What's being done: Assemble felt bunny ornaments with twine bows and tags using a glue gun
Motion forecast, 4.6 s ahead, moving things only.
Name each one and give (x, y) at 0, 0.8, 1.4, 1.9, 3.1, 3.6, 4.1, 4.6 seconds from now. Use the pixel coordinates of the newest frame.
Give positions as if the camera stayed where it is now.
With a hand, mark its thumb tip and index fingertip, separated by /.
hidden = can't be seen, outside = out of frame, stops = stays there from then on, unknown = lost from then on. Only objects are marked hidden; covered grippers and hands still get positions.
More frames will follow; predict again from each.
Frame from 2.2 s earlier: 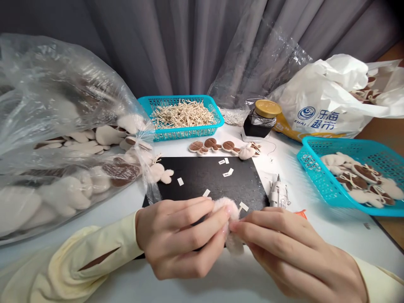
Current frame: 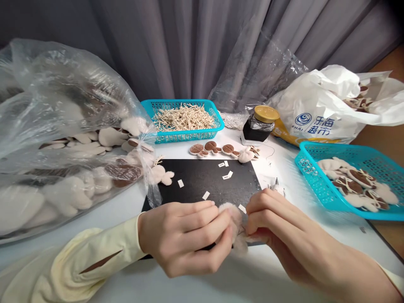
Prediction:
brown and white felt bunny: (232, 223) (233, 225) (228, 217) (228, 218) (225, 221) (231, 210) (229, 218) (229, 217)
twine bow: hidden hidden (234, 230) (236, 230) (235, 219) (232, 202) (231, 207) (233, 208)
left hand: (225, 231)/(228, 237) (226, 237)/(225, 241) (223, 226)/(226, 224) (222, 228)/(230, 226) (234, 222)/(220, 224) (231, 212)/(233, 207) (231, 204)/(236, 208) (229, 204)/(237, 207)
right hand: (260, 227)/(251, 246) (261, 224)/(252, 241) (258, 227)/(248, 241) (249, 217)/(242, 232) (254, 253)/(234, 242) (260, 219)/(246, 220) (259, 218)/(243, 220) (252, 212)/(248, 217)

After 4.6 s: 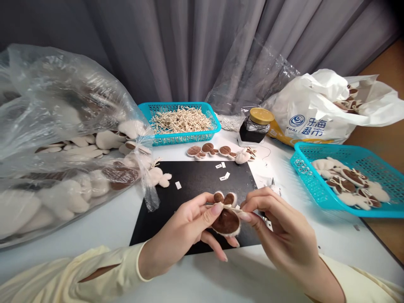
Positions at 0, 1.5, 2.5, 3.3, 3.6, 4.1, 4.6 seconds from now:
brown and white felt bunny: (225, 218) (227, 245) (226, 246) (229, 223) (228, 222) (225, 219) (223, 222)
twine bow: (229, 209) (232, 235) (234, 240) (228, 212) (227, 214) (226, 217) (226, 219)
left hand: (225, 204)/(233, 208) (234, 227)/(230, 232) (234, 236)/(232, 244) (236, 221)/(235, 215) (236, 223)/(232, 216) (232, 222)/(230, 220) (232, 225)/(228, 224)
right hand: (247, 212)/(243, 217) (251, 223)/(245, 240) (248, 227)/(245, 244) (245, 214)/(237, 215) (243, 211)/(234, 215) (244, 215)/(234, 218) (241, 218)/(230, 222)

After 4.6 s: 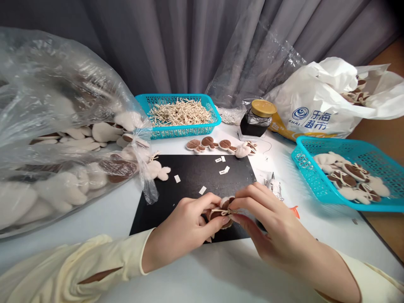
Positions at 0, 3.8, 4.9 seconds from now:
brown and white felt bunny: (221, 215) (220, 196) (206, 181)
twine bow: (224, 212) (216, 191) (202, 175)
white hot glue gun: (274, 187) (310, 235) (264, 179)
left hand: (230, 218)/(226, 217) (222, 205)/(227, 198) (208, 187)/(214, 180)
right hand: (239, 211)/(228, 215) (298, 245)/(289, 230) (227, 171)/(230, 177)

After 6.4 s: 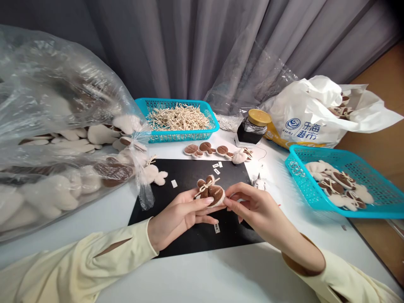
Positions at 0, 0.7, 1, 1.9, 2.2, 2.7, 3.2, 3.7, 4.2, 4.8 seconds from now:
brown and white felt bunny: (213, 194) (215, 200) (216, 202) (217, 204) (216, 204) (218, 205) (220, 205) (218, 204) (218, 208) (218, 214)
twine bow: (206, 188) (211, 195) (214, 198) (217, 201) (214, 199) (216, 202) (219, 203) (217, 200) (218, 202) (218, 208)
small white tag: (225, 202) (231, 202) (228, 210) (228, 208) (228, 208) (230, 211) (231, 213) (231, 212) (232, 212) (230, 220)
left hand: (213, 200)/(220, 191) (220, 206)/(223, 190) (221, 210)/(223, 190) (225, 213)/(224, 195) (225, 211)/(225, 196) (225, 213)/(226, 197) (226, 216)/(227, 200) (227, 213)/(226, 198) (227, 215)/(226, 204) (229, 221)/(228, 215)
right hand: (226, 201)/(223, 201) (240, 204)/(231, 207) (233, 210)/(229, 203) (236, 209)/(233, 201) (233, 210)/(235, 200) (227, 218)/(228, 215) (230, 214)/(231, 220) (231, 214)/(231, 220) (235, 208)/(235, 213) (237, 212)/(226, 218)

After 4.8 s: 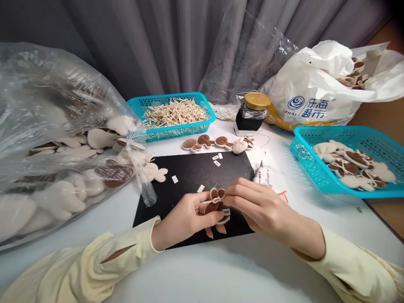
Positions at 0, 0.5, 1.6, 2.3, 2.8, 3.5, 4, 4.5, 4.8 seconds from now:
brown and white felt bunny: (216, 206) (214, 207) (213, 197) (259, 131) hidden hidden hidden hidden hidden
twine bow: (216, 200) (216, 201) (209, 191) (256, 121) hidden hidden hidden hidden hidden
small white tag: (225, 212) (226, 214) (218, 201) (270, 137) hidden hidden hidden hidden hidden
white hot glue gun: (264, 178) (264, 178) (264, 178) (264, 178) (264, 178) (264, 178) (264, 199) (316, 243) (319, 252)
brown and white felt bunny: (191, 145) (191, 145) (191, 145) (191, 145) (191, 145) (191, 145) (192, 136) (190, 237) (199, 258)
left hand: (228, 213)/(228, 207) (227, 214)/(226, 210) (217, 204)/(223, 198) (282, 146)/(270, 135) (348, 107)/(326, 110) (175, 153)/(184, 148) (195, 145)/(197, 143) (190, 236)/(201, 223) (210, 258)/(208, 252)
right hand: (235, 203)/(225, 210) (234, 204)/(224, 211) (235, 185)/(240, 186) (244, 183)/(233, 191) unknown

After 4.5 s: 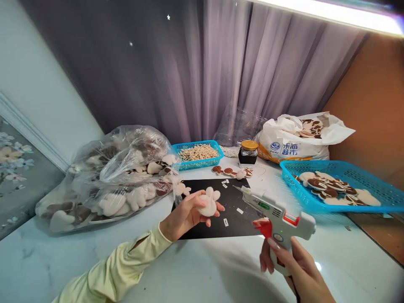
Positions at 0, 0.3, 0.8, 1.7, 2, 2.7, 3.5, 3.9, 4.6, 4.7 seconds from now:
white hot glue gun: (280, 219) (277, 219) (266, 209) (266, 208) (260, 213) (265, 211) (260, 212) (263, 207) (290, 245) (289, 247)
brown and white felt bunny: (209, 202) (211, 213) (223, 221) (225, 218) (225, 219) (226, 219) (224, 233) (225, 231) (219, 218) (219, 218)
left hand: (209, 201)/(214, 199) (218, 216)/(217, 215) (232, 231)/(227, 227) (227, 217)/(228, 227) (224, 213)/(226, 220) (230, 223)/(234, 228) (235, 240)/(235, 243) (235, 236)/(235, 239) (227, 223)/(229, 227) (227, 223)/(229, 227)
right hand: (272, 238)/(272, 256) (247, 231)/(251, 228) (237, 224)/(241, 216) (239, 221)/(243, 215) (235, 222)/(236, 218) (241, 221)/(241, 218) (234, 224)/(237, 220) (240, 219)/(241, 213) (279, 271)/(269, 262) (277, 270)/(268, 262)

